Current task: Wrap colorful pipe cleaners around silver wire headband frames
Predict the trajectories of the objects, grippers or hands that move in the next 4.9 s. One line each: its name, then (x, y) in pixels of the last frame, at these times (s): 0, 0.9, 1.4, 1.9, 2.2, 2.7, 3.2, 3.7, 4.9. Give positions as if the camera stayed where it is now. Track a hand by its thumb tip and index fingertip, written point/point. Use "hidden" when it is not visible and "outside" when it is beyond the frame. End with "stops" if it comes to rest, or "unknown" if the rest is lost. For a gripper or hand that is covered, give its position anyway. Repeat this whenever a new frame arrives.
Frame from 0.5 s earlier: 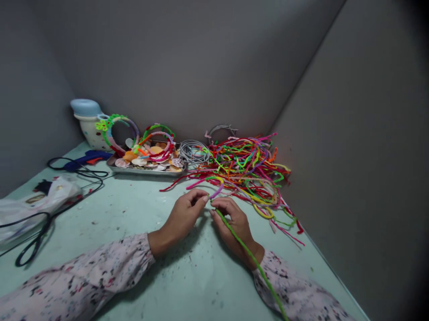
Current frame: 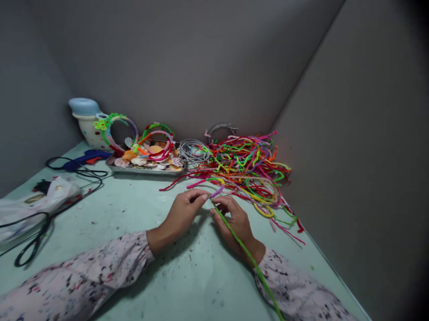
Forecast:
green pipe cleaner: (248, 254) (250, 252) (250, 252) (251, 250) (256, 251) (254, 252) (250, 253) (251, 251) (260, 246)

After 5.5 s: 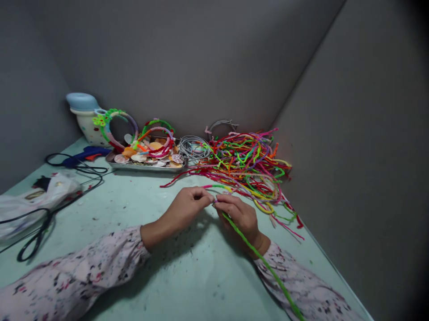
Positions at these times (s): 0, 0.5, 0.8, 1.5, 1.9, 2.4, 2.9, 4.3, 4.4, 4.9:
green pipe cleaner: (255, 251) (256, 252) (256, 253) (258, 256) (261, 256) (266, 254) (256, 254) stops

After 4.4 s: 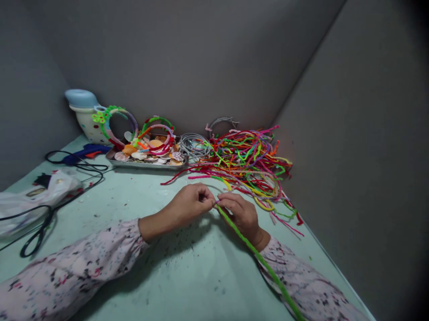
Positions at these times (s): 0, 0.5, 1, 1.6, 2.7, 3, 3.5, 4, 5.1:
green pipe cleaner: (255, 252) (256, 252) (257, 253) (288, 226) (239, 150) (244, 131) (219, 144) (217, 155) (206, 145)
silver wire headband with purple wrap: (216, 193) (216, 192) (215, 193) (215, 197) (214, 204) (213, 202) (214, 199) (213, 199) (217, 195)
right hand: (220, 207)/(217, 205) (221, 207)/(218, 205) (220, 207)/(217, 205) (218, 206)/(216, 201) (216, 206)/(218, 207) (215, 204)/(215, 203) (217, 202)/(216, 201) (217, 202)/(216, 201) (224, 202)/(220, 195)

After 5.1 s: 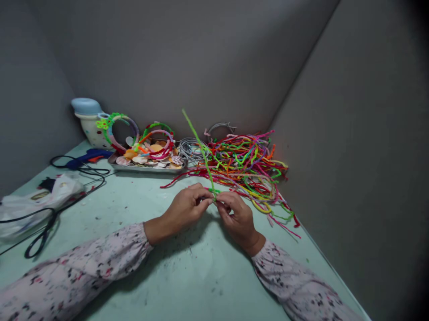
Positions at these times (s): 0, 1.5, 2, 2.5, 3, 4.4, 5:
green pipe cleaner: (203, 152) (194, 178) (190, 180) (192, 180) (191, 179) (184, 181) (176, 190)

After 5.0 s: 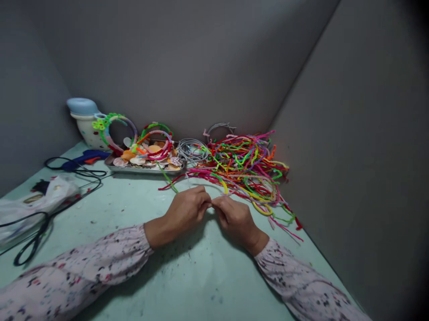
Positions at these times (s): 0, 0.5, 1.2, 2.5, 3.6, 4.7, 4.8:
green pipe cleaner: (176, 191) (188, 174) (185, 179) (180, 182) (182, 189) (197, 230) (200, 229)
silver wire headband with purple wrap: (212, 193) (215, 174) (205, 177) (203, 177) (206, 179) (214, 186) (214, 186)
left hand: (208, 202)/(210, 206) (209, 186)/(212, 177) (213, 185)/(214, 189) (213, 186)/(212, 193) (215, 190)/(215, 190) stops
right hand: (218, 208)/(212, 205) (226, 187)/(223, 183) (219, 190)/(216, 186) (220, 192)/(213, 185) (222, 192)/(215, 186) (222, 193)/(216, 191) (222, 193)/(216, 191)

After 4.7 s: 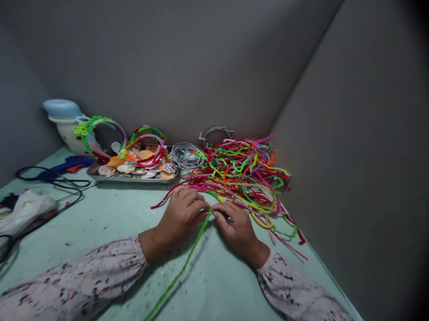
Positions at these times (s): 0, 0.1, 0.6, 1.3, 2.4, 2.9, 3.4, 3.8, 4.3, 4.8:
green pipe cleaner: (186, 264) (190, 263) (192, 263) (183, 262) (181, 162) (166, 174) (178, 169) (179, 165) (191, 154) (196, 158)
silver wire headband with purple wrap: (208, 205) (208, 205) (208, 208) (207, 211) (206, 213) (206, 213) (205, 213) (207, 211) stops
left hand: (207, 211)/(209, 209) (208, 211)/(208, 210) (208, 215)/(207, 215) (208, 215)/(205, 217) (206, 212)/(205, 218) (206, 213)/(205, 216) (206, 212)/(202, 220) (205, 212)/(206, 211) (206, 212)/(210, 212) (207, 212)/(212, 210)

